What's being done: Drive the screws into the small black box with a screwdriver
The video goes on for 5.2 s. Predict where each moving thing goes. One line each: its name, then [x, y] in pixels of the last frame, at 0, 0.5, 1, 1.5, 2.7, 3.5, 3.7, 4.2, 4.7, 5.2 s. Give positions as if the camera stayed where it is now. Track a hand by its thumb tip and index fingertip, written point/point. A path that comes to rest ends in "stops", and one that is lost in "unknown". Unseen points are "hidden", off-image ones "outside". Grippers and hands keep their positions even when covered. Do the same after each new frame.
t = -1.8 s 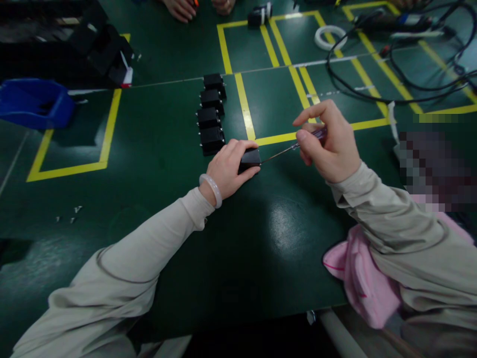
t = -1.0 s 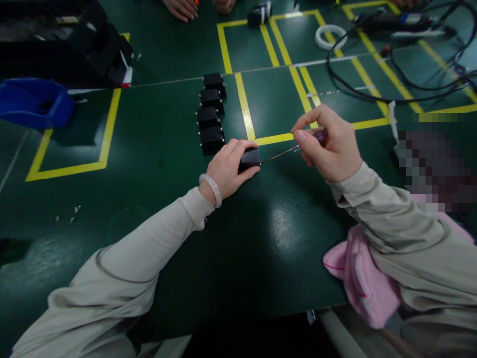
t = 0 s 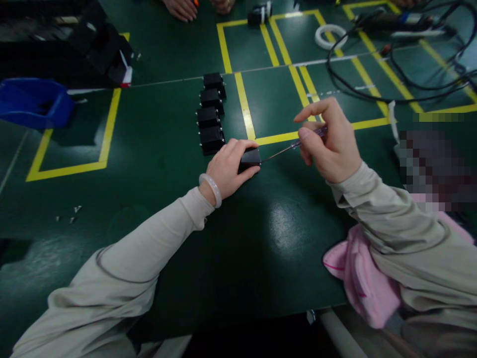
right hand: [295, 130]/[296, 127] [293, 135]/[294, 132] [292, 134]/[295, 131] [295, 132]/[298, 132] [293, 134]/[295, 130] [293, 135]/[296, 130] [292, 134]/[296, 131] [291, 137]/[295, 129] stops

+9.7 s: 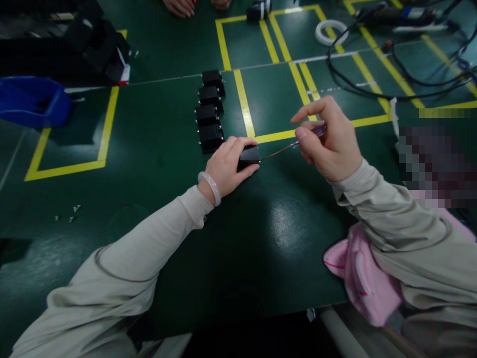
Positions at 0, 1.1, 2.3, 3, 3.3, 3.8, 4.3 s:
screwdriver with clear purple handle: [296, 143] [297, 146] [300, 151] [299, 152] [299, 152] stops
right hand: [292, 130]/[292, 127] [297, 129]/[299, 137] [302, 137]/[301, 140] [299, 141]/[300, 143] [298, 143]/[300, 142] [299, 142]/[299, 143] [299, 141]/[302, 136]

